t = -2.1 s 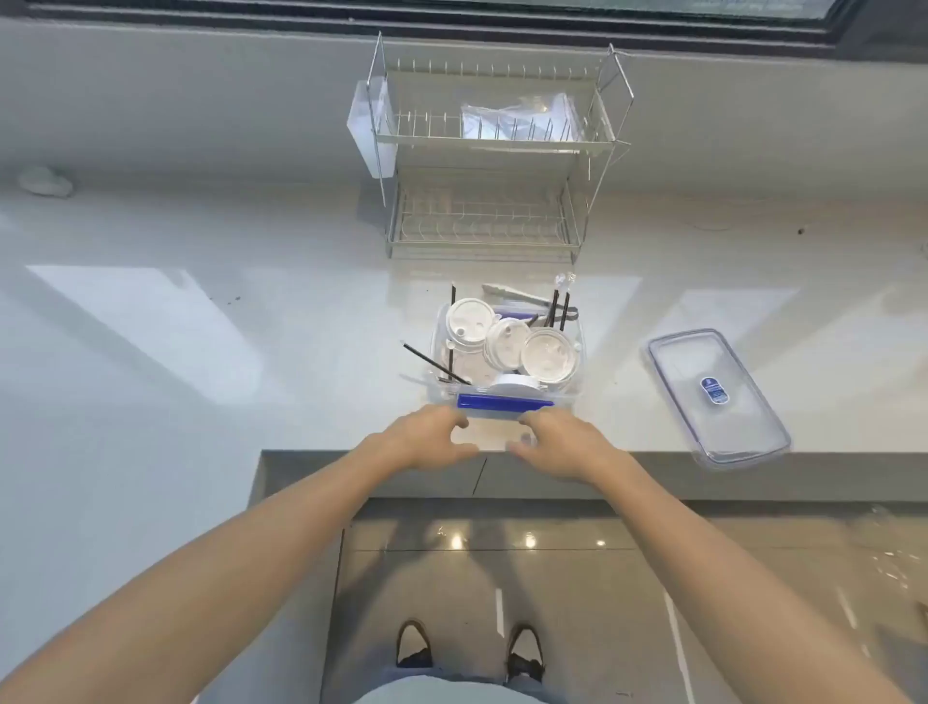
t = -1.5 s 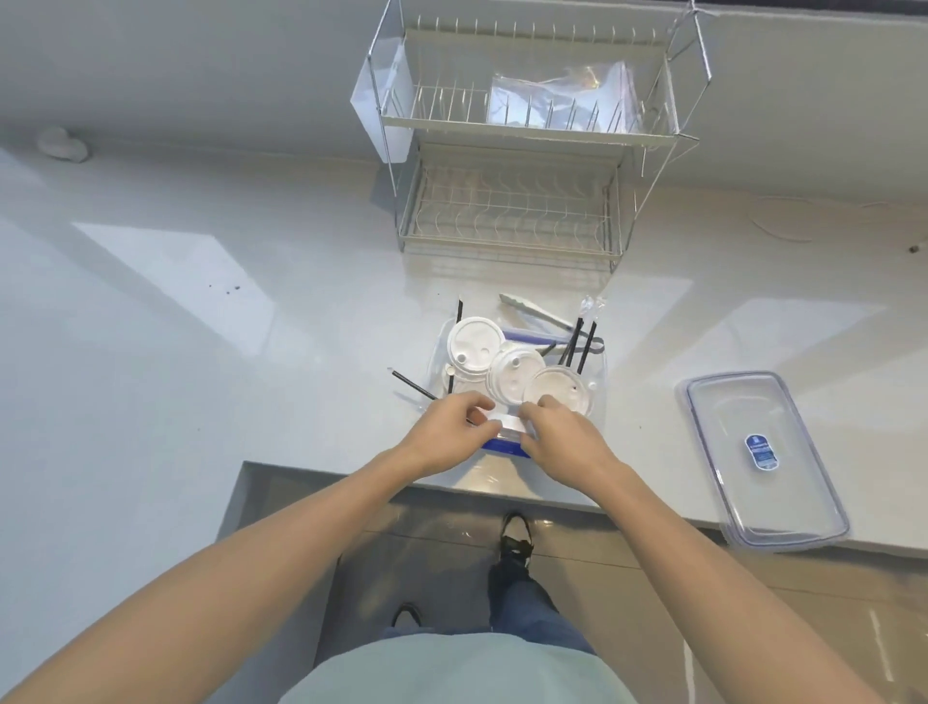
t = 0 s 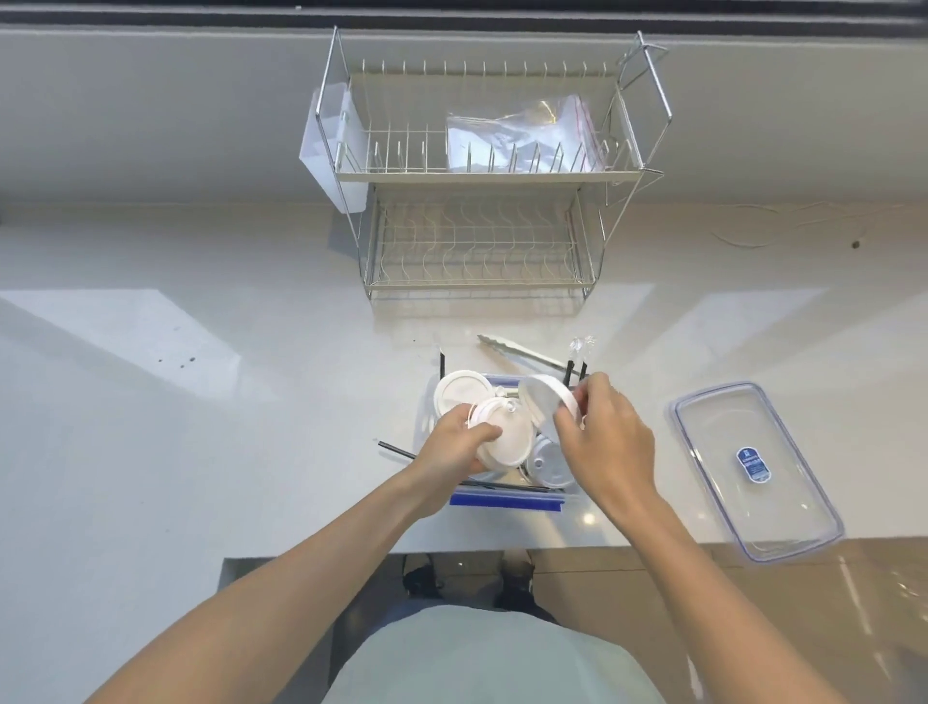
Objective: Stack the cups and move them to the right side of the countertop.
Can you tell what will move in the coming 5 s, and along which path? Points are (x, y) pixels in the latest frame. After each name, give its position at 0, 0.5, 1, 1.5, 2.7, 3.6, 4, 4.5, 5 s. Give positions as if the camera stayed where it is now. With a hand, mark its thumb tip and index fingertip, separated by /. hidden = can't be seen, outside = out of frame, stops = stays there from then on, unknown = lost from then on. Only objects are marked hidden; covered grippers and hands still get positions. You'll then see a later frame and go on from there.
white cup lid stack: (502, 433) (511, 427) (521, 417) (552, 407) (537, 438) (665, 454) (662, 481) (657, 476) (653, 481)
left hand: (497, 426)/(499, 410) (497, 400)/(516, 402) (495, 392)/(520, 394) (509, 402)/(520, 418) (530, 394)/(554, 398) (656, 443)/(641, 435) (662, 474)/(644, 459) (660, 440)/(657, 437) (501, 433)/(480, 399)
right hand: (566, 404)/(580, 407) (523, 457)/(517, 439) (552, 413)/(556, 407) (580, 397)/(587, 391) (541, 416)/(547, 377) (702, 448)/(687, 452) (697, 500)/(690, 489) (679, 454)/(683, 450) (561, 446)/(550, 424)

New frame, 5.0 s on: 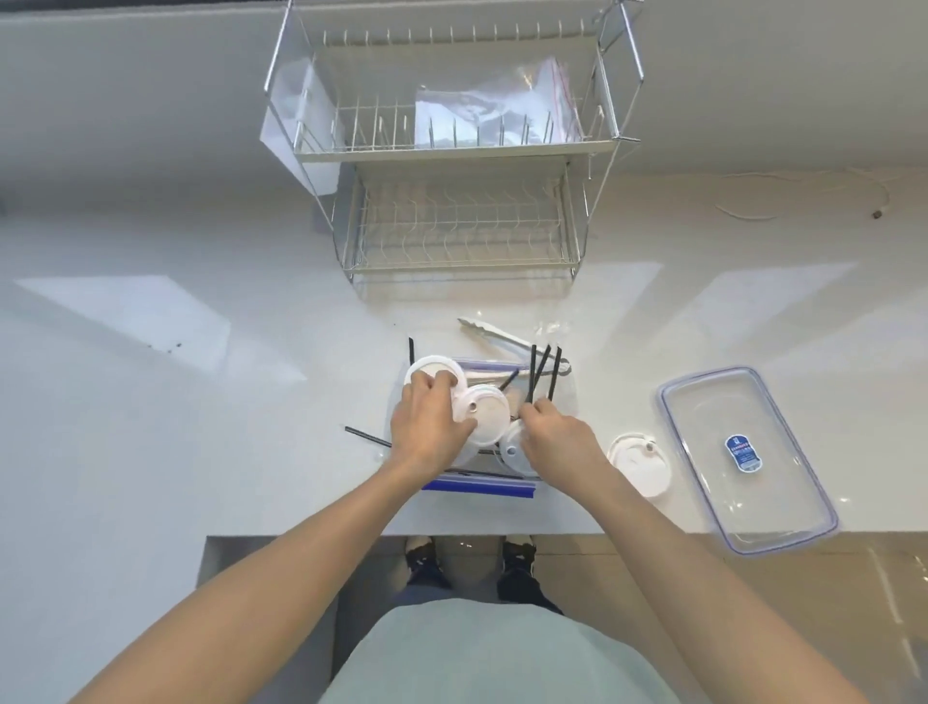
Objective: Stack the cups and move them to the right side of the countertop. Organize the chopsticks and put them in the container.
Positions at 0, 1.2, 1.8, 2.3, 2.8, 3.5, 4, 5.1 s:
white cup lid: (483, 414) (489, 369) (482, 384) (507, 393) hidden hidden hidden hidden
white cup lid stack: (518, 449) (605, 395) (533, 406) (529, 396) (589, 428) (661, 499) (643, 467) (641, 466)
white cup lid stack: (435, 380) (435, 380) (435, 380) (435, 380) (435, 380) (435, 380) (435, 380) (441, 421)
single black wrapped straw: hidden (562, 370) (447, 307) stops
left hand: (472, 419)/(452, 384) (455, 360)/(461, 365) (464, 351)/(473, 341) (517, 356)/(529, 356) (588, 389)/(596, 384) (655, 479)/(640, 474) (632, 454)/(620, 441) (424, 407)/(427, 372)
right hand: (535, 432)/(526, 409) (624, 380)/(620, 371) (551, 384)/(548, 380) (552, 377)/(548, 371) (615, 413)/(614, 411) (688, 501)/(681, 498) (673, 472)/(672, 469) (462, 430)/(466, 424)

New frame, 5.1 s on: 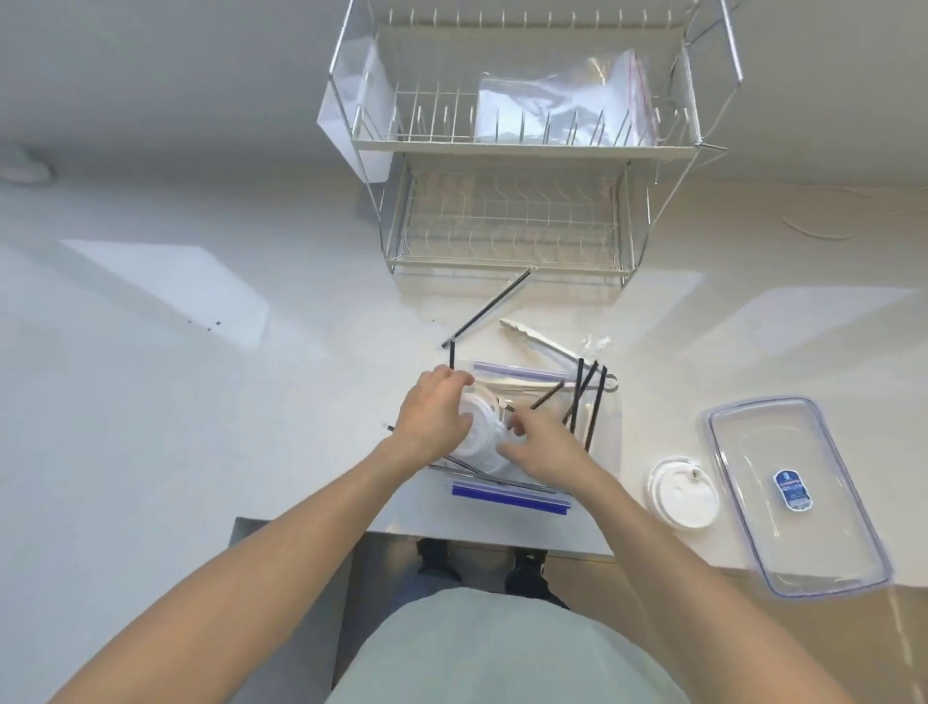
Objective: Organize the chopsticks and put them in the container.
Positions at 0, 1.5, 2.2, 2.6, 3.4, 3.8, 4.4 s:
white cup lid stack: (477, 427) (527, 393) (540, 425) (566, 436) (703, 493) (692, 487) (694, 490)
left hand: (462, 412)/(467, 375) (523, 412)/(533, 390) (551, 422)/(554, 405) (570, 413)/(578, 415) (688, 474)/(666, 469) (671, 470)/(658, 446) (690, 464)/(672, 446)
right hand: (499, 439)/(503, 432) (555, 405)/(532, 434) (569, 429)/(564, 439) (590, 442)/(591, 447) (738, 501)/(729, 502) (719, 493)/(718, 500) (724, 457)/(729, 449)

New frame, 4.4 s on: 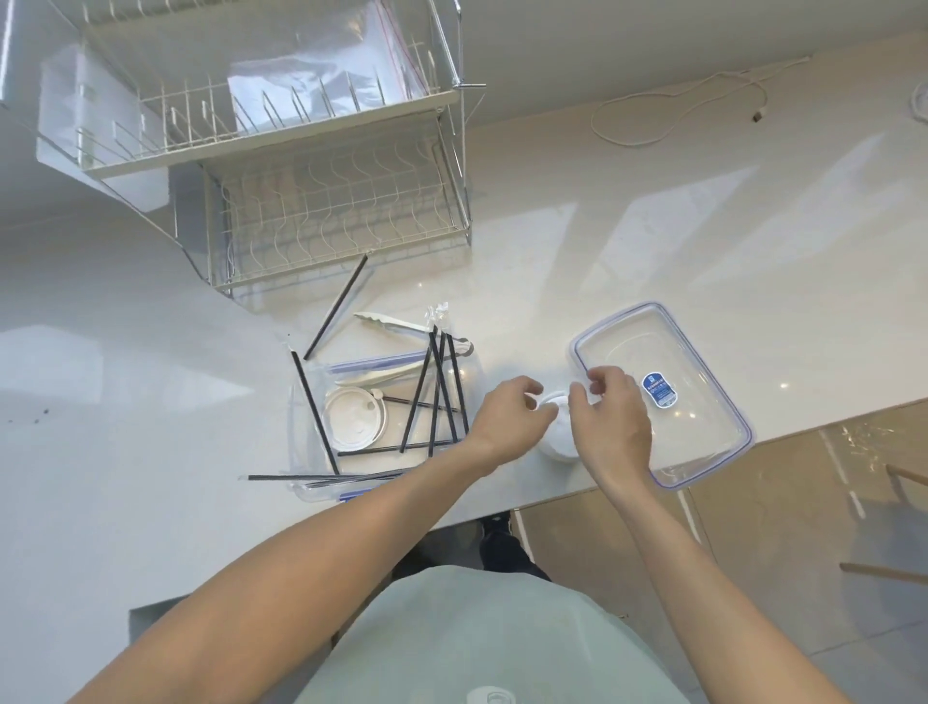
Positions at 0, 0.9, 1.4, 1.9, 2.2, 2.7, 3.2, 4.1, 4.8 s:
white cup lid: (354, 417) (357, 411) (379, 392) (542, 412) (575, 425) (577, 420) (574, 410) (535, 419) (535, 419)
bunch of black wrapped straws: (432, 404) (432, 404) (432, 404) (432, 404) (432, 404) (432, 404) (432, 404) (432, 404) (380, 418)
left hand: (551, 402)/(539, 389) (363, 436)/(359, 421) (353, 412)/(363, 395) (528, 400)/(524, 385) (560, 424)/(551, 410) (567, 409)/(555, 390) (560, 398)/(544, 370) (336, 407)/(305, 382) (375, 430)/(380, 441)
right hand: (579, 385)/(586, 376) (383, 419)/(372, 410) (412, 378)/(415, 371) (576, 414)/(574, 413) (600, 429)/(600, 429) (604, 429)/(603, 428) (599, 399)/(608, 395) (411, 402)/(442, 414) (387, 394)/(372, 396)

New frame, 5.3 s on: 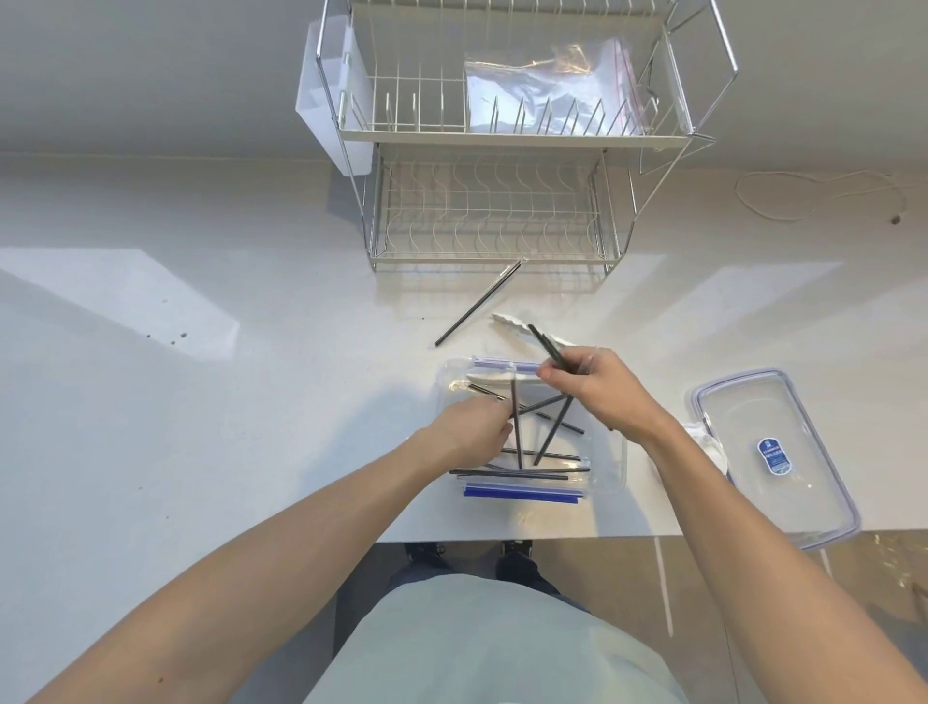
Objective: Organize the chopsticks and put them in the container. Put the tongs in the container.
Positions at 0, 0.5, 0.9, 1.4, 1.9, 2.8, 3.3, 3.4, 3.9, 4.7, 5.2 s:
bunch of black wrapped straws: (542, 402) (546, 386) (562, 407) (545, 437) (559, 437) (520, 452) (520, 463) stops
single black wrapped straw: (477, 303) (477, 303) (477, 303) (477, 303) (477, 303) (477, 303) (477, 303) (477, 303) (477, 303) (481, 308) (523, 343)
left hand: (504, 419)/(500, 425) (541, 429)/(541, 400) (522, 438)/(514, 439) (492, 473)/(499, 440) (537, 453)/(541, 421) (484, 461)/(497, 420) (483, 450)/(485, 435) (484, 445)/(484, 431) (468, 307)/(466, 292) (449, 314)/(454, 316) (485, 339)/(491, 347)
right hand: (540, 374)/(542, 383) (541, 354)/(527, 364) (608, 355)/(616, 348) (598, 386)/(592, 413) (585, 440)/(576, 416) (543, 454)/(552, 439) (575, 451)/(561, 446) (573, 453)/(560, 451) (525, 306)/(520, 301) (524, 291)/(515, 294) (565, 347)/(562, 350)

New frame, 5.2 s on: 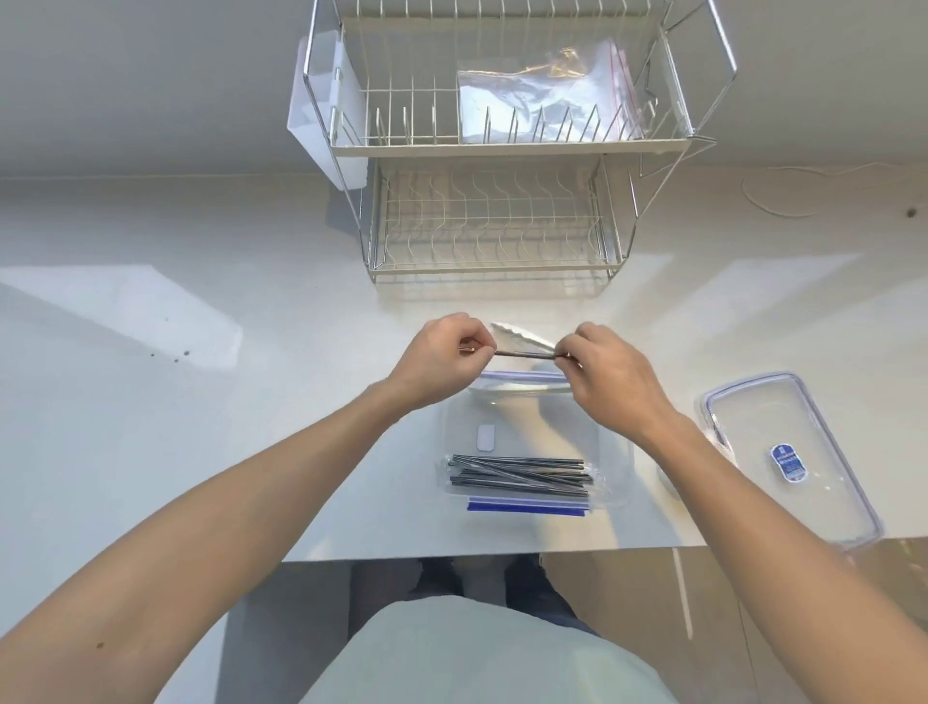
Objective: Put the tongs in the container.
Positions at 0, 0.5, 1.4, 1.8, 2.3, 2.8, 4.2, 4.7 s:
single black wrapped straw: (522, 354) (522, 456) hidden hidden hidden hidden hidden hidden
white and metal tongs: (535, 361) (535, 361) (535, 361) (535, 361) (535, 361) (540, 365) (539, 411) (522, 416)
left hand: (483, 351)/(490, 359) (501, 466)/(498, 445) (482, 447)/(485, 447) (478, 462)/(483, 464) (493, 474)/(489, 454) (505, 442)/(500, 426) (502, 433)/(505, 385) (493, 439)/(482, 398)
right hand: (565, 357)/(562, 360) (565, 453)/(563, 458) (577, 443)/(567, 446) (574, 453)/(558, 449) (549, 483)/(556, 462) (555, 404)/(571, 404) (589, 447)/(587, 418) (587, 436)/(565, 416)

